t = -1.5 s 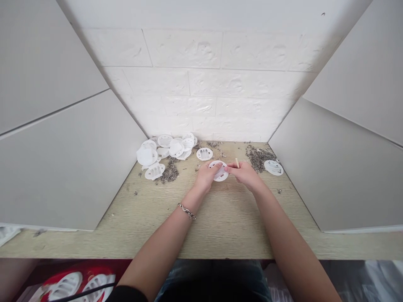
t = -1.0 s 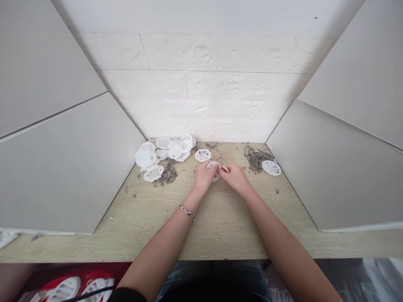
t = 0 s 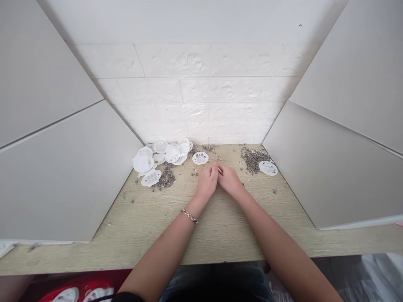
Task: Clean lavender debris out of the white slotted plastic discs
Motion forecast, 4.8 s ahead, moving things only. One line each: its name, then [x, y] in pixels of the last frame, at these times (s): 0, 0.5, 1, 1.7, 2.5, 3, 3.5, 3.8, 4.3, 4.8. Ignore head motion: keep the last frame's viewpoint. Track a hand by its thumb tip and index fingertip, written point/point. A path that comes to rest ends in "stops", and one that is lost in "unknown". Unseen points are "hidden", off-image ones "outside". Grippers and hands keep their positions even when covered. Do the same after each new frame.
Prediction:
left hand: [215, 163]/[221, 171] [208, 162]/[214, 161] [199, 162]/[206, 159] [208, 159]/[215, 159] [208, 161]/[212, 164] [210, 161]/[214, 164] [214, 163]/[216, 164] [211, 163]/[212, 166] [211, 164]/[215, 171] [206, 161]/[208, 164]
right hand: [215, 170]/[215, 175] [216, 171]/[214, 171] [212, 172]/[211, 178] [217, 168]/[213, 165] [214, 170]/[213, 172] [213, 171]/[214, 171] [215, 168]/[212, 169] [212, 170]/[209, 173] [212, 171]/[213, 174] [221, 167]/[222, 168]

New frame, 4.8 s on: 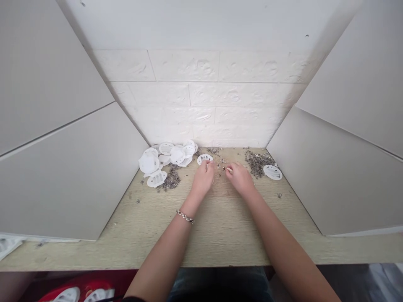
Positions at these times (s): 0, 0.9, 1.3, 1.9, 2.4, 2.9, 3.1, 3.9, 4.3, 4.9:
white slotted plastic disc: hidden hidden hidden hidden [225, 164] [224, 168] [222, 168] [218, 165] [218, 179] [195, 166]
thin wooden stick: [229, 169] [231, 174] [227, 177] [228, 177] [248, 163] [243, 166] [241, 166] [237, 168] [238, 168] [232, 167]
left hand: [212, 162]/[214, 166] [134, 201]/[129, 194] [149, 177]/[148, 173] [149, 159]/[151, 159] [217, 177]/[226, 172] [221, 181]/[213, 161] [223, 179]/[221, 167] [222, 176]/[211, 160] [221, 179]/[221, 173] [200, 165]/[191, 156]
right hand: [227, 169]/[227, 170] [226, 172]/[234, 182] [223, 175]/[231, 184] [222, 175]/[231, 183] [237, 157]/[228, 167] [230, 160]/[230, 172] [230, 160]/[229, 175] [221, 169]/[219, 164] [221, 173]/[220, 164] [227, 165]/[224, 166]

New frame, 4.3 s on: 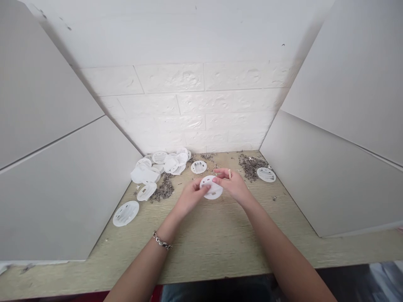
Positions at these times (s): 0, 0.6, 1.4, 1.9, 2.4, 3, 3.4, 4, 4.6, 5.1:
white slotted plastic disc: [211, 187] [188, 174] [205, 188] [209, 192] [209, 185] [210, 187] stops
thin wooden stick: [230, 174] [225, 173] [224, 168] [227, 178] [227, 179] [224, 181] [223, 181] [224, 180] [226, 177] [228, 177]
left hand: [213, 187]/[214, 180] [193, 174]/[184, 165] [204, 185]/[206, 182] [211, 185]/[211, 190] [209, 187]/[206, 177] [210, 189]/[211, 175] [212, 189]/[213, 176] [213, 189]/[214, 177] [214, 185]/[214, 178] [209, 183]/[211, 181]
right hand: [213, 180]/[212, 172] [220, 172]/[217, 173] [210, 171]/[211, 174] [210, 182]/[208, 179] [214, 178]/[212, 179] [214, 178]/[211, 179] [213, 179]/[210, 181] [213, 180]/[212, 177] [212, 178]/[211, 177] [228, 166]/[219, 182]

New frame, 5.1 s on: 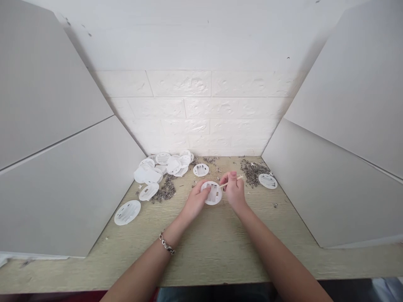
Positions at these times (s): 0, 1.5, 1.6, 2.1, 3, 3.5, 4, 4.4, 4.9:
white slotted plastic disc: [212, 193] [213, 196] [213, 196] [214, 196] [190, 175] [191, 175] [195, 177] [178, 171] [174, 170]
thin wooden stick: [230, 181] [227, 183] [227, 182] [228, 183] [249, 172] [252, 172] [242, 161] [231, 158] [220, 154]
left hand: [211, 186]/[214, 184] [214, 188]/[215, 188] [213, 188]/[215, 188] [213, 187]/[215, 187] [193, 175]/[187, 169] [194, 175]/[190, 169] [195, 179]/[192, 170] [178, 172]/[175, 165] [173, 171]/[170, 164]
right hand: [231, 170]/[221, 186] [223, 172]/[219, 189] [224, 172]/[220, 188] [228, 169]/[222, 185] [248, 173]/[244, 174] [251, 174]/[248, 173] [242, 163]/[240, 164] [235, 162]/[234, 161] [219, 156]/[219, 158]

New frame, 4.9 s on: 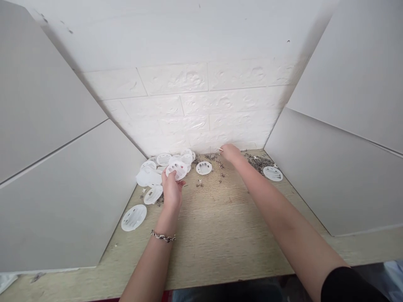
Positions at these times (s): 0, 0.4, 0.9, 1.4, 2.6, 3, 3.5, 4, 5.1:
white slotted plastic disc: [176, 170] [174, 170] [153, 170] [189, 171] [215, 184] stops
thin wooden stick: [222, 150] [215, 151] [195, 182] [222, 166] [228, 173] [228, 173] [224, 178] [225, 179] [225, 183]
left hand: [176, 171]/[171, 165] [173, 171]/[169, 165] [152, 173]/[147, 167] [191, 177]/[185, 165] [216, 187]/[210, 171] [218, 188]/[211, 171] [224, 193]/[214, 170] stops
right hand: [221, 152]/[221, 154] [216, 153]/[217, 154] [198, 187]/[200, 187] [211, 173]/[210, 171] [218, 175]/[213, 170] [217, 176]/[217, 176] [214, 179]/[216, 180] [214, 181]/[216, 181] [217, 181]/[214, 180]

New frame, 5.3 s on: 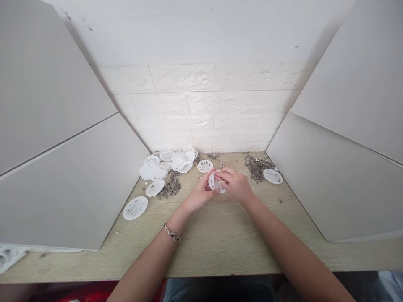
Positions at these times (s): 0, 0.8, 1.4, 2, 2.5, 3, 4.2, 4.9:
thin wooden stick: [224, 181] [237, 174] [232, 173] [230, 174] [232, 173] [230, 172] [227, 177] [239, 168]
right hand: [218, 177]/[214, 175] [227, 167]/[222, 173] [223, 166]/[221, 177] [220, 168]/[220, 177] [223, 167]/[222, 177] [221, 168]/[220, 177] [217, 171]/[221, 180] [229, 162]/[229, 170]

